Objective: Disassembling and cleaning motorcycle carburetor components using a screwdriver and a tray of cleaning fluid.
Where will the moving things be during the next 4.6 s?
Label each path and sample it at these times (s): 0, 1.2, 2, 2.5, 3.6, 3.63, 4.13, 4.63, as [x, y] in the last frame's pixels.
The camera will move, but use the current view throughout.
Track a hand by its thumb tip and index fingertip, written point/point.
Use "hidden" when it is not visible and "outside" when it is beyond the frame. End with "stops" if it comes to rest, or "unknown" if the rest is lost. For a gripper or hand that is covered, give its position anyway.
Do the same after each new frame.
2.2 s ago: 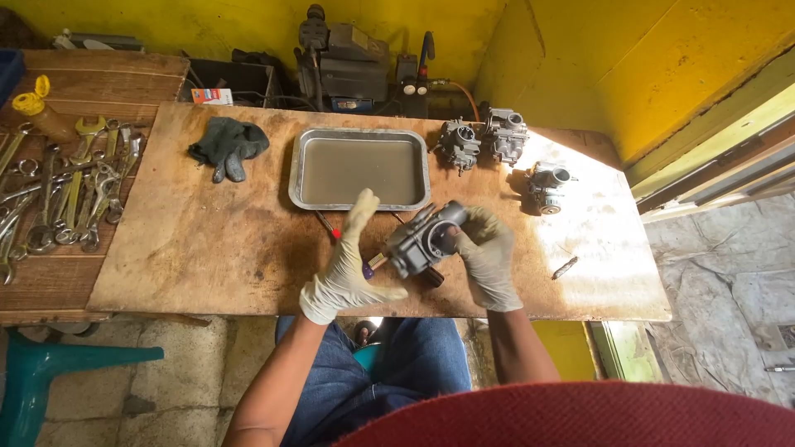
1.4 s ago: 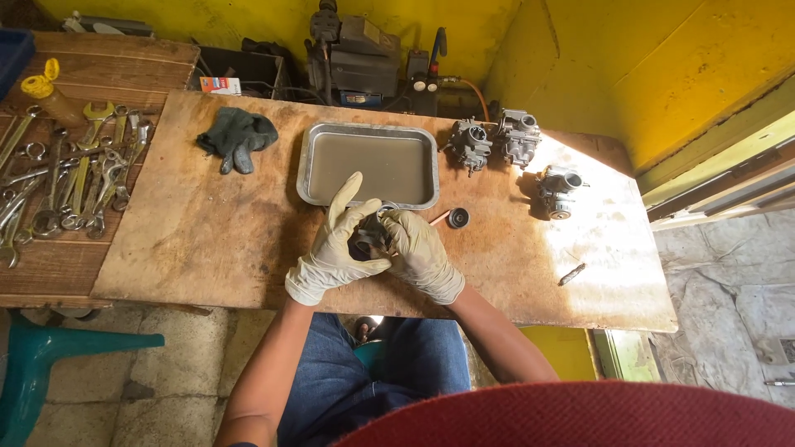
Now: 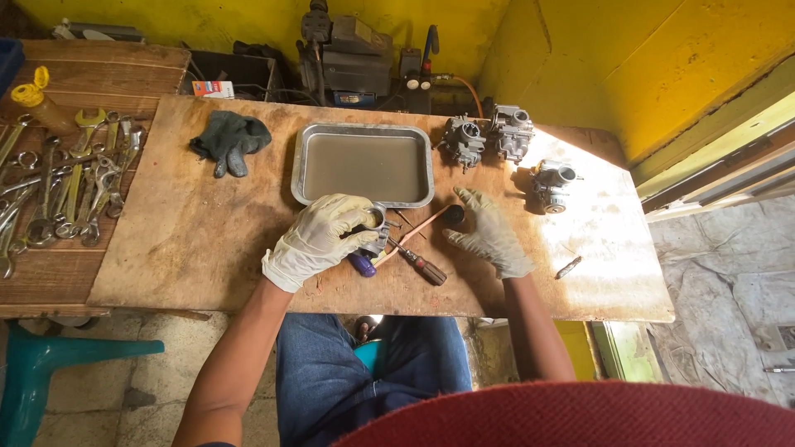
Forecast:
dark grey metal carburetor: [374, 231] [372, 232] [372, 231] [366, 233] [358, 232] [358, 232] [361, 232] [365, 228]
round black carburetor cap: [455, 214] [390, 223] hidden hidden hidden hidden hidden hidden
left hand: [375, 233]/[370, 226] [374, 238]/[363, 227] [367, 238]/[366, 227] [373, 235]/[352, 203] [369, 239]/[351, 189] [370, 239]/[351, 189] [369, 240]/[351, 194] [366, 233]/[358, 204]
right hand: [446, 235]/[454, 187] [368, 236]/[366, 214] [365, 236]/[363, 217] [363, 238]/[361, 220] [383, 219]/[367, 213] [385, 221]/[368, 212] [379, 238]/[387, 225] [388, 225]/[399, 213]

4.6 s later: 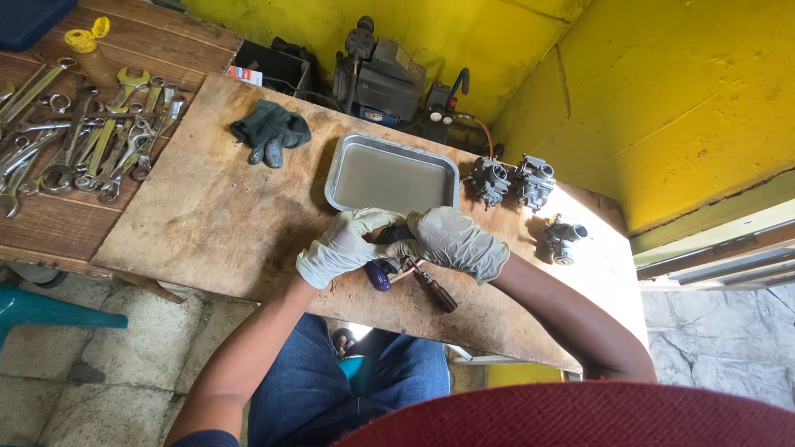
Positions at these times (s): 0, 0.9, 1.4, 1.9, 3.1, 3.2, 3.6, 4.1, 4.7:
left hand: [404, 249]/[402, 220] [403, 250]/[403, 220] [408, 250]/[402, 211] [404, 237]/[400, 202] [403, 243]/[395, 208] [403, 238]/[392, 204] stops
right hand: [408, 245]/[421, 235] [404, 247]/[400, 226] [410, 247]/[412, 233] [385, 244]/[400, 220] [391, 249]/[398, 226] [393, 241]/[411, 230] [388, 240]/[411, 227] [396, 244]/[414, 220] [386, 234]/[414, 230]

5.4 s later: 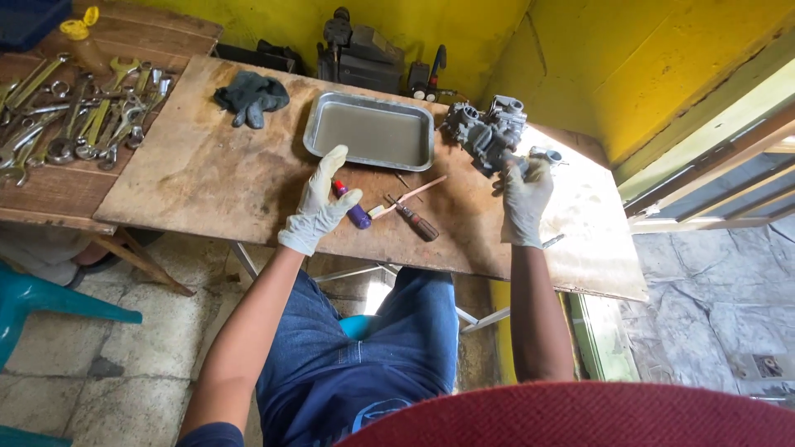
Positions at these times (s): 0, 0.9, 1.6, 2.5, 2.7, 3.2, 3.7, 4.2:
dark grey metal carburetor: [487, 147] [485, 170] stops
blue-grey metal carburetor: [543, 158] [543, 163] [540, 167] [337, 174] [335, 175] [328, 170] stops
left hand: [362, 194]/[344, 150] [363, 198]/[345, 155] [358, 195]/[340, 154] [345, 193]/[313, 147] stops
right hand: [505, 157]/[512, 165] [528, 170]/[549, 170] [548, 185]/[544, 186] [351, 182]/[355, 188] [354, 174]/[347, 177] [355, 164]/[352, 195] [350, 166]/[348, 198] [364, 174]/[365, 193]

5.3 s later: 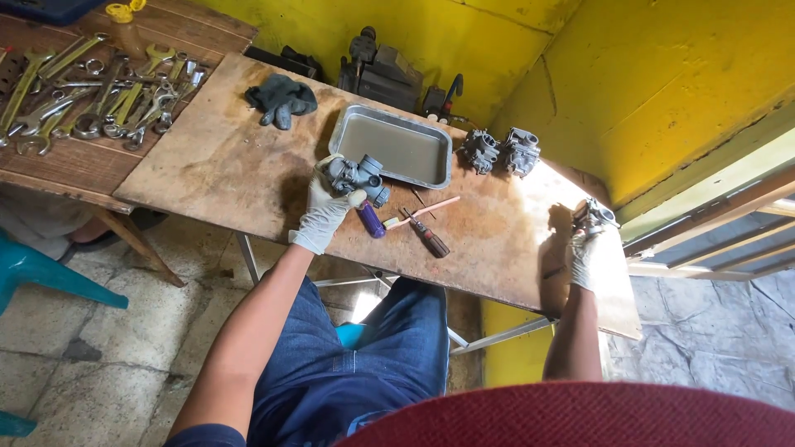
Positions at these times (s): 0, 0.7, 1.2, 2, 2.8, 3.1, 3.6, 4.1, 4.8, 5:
dark grey metal carburetor: [591, 220] [576, 213] stops
blue-grey metal carburetor: [356, 179] [357, 178] [357, 180] [342, 176] [393, 202] [397, 202] [399, 179] [388, 173] [384, 171] [389, 152]
left hand: [364, 194]/[344, 160] [364, 195]/[344, 159] [367, 197]/[332, 154] [328, 166]/[323, 155] [412, 208]/[385, 155] [412, 209]/[390, 158] [410, 206]/[391, 150] [401, 196]/[372, 161] [398, 181]/[380, 174] [399, 163]/[375, 148]
right hand: [566, 215]/[567, 205] [576, 223]/[608, 217] [433, 194]/[424, 195] [378, 172]/[377, 190] [440, 194]/[421, 196] [442, 190]/[422, 198] [424, 164]/[414, 177] [423, 157]/[413, 180] [412, 154]/[413, 185] [416, 138]/[408, 165]

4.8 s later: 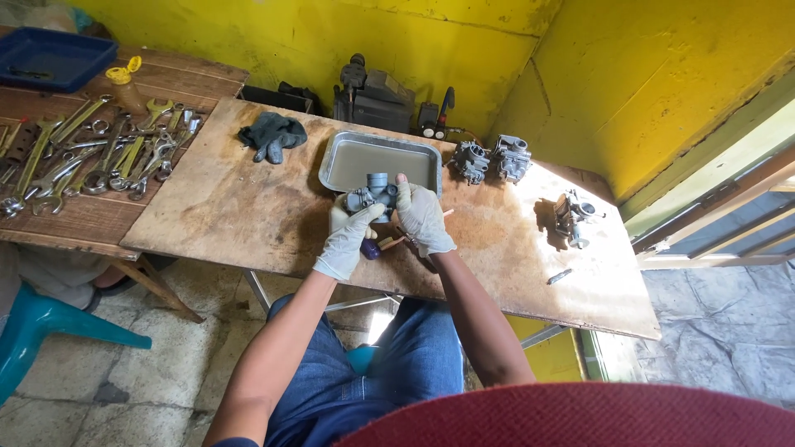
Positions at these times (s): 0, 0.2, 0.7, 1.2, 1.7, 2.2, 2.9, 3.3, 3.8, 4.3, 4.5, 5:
blue-grey metal carburetor: [373, 196] [375, 178] [377, 150] [383, 156] [387, 158] [382, 157] [378, 151] [379, 152] [379, 151] [373, 150] [373, 149] [368, 143]
left hand: [386, 205]/[369, 200] [386, 188]/[363, 175] [388, 162]/[364, 151] [385, 167]/[367, 147] [391, 171]/[370, 151] [385, 171]/[372, 156] [386, 166]/[369, 150] [387, 164]/[369, 148] [390, 164]/[371, 149] [388, 158]/[365, 145] [389, 157]/[368, 148] [385, 144]/[371, 149]
right hand: [398, 177]/[404, 207] [400, 162]/[396, 188] [392, 156]/[391, 158] [386, 173]/[392, 158] [393, 181]/[398, 159] [400, 163]/[398, 158] [399, 159]/[397, 161] [391, 160]/[397, 152] [400, 151]/[397, 155] [406, 142]/[398, 162] [399, 138]/[393, 162] [391, 144]/[387, 137]

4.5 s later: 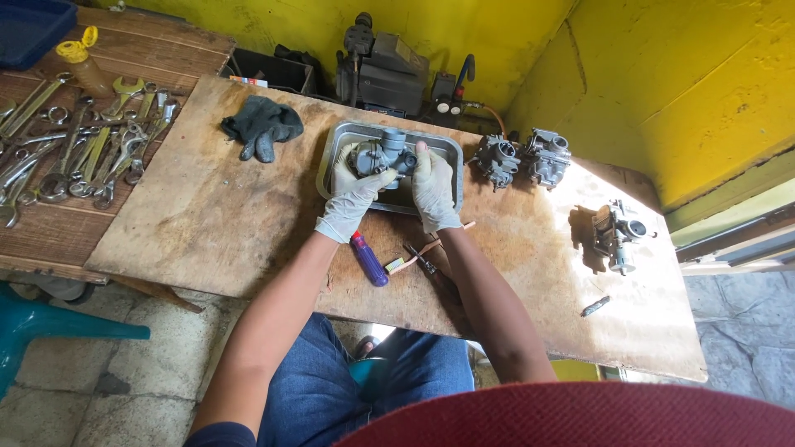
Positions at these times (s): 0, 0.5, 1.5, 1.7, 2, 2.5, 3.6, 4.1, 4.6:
right hand: [416, 142]/[408, 168] [406, 152]/[401, 141] [403, 160]/[403, 142] [417, 151]/[407, 163] [403, 166]/[406, 146] [414, 152]/[406, 166] [411, 159]/[406, 149] [405, 167]/[406, 151] [412, 158]/[408, 167]

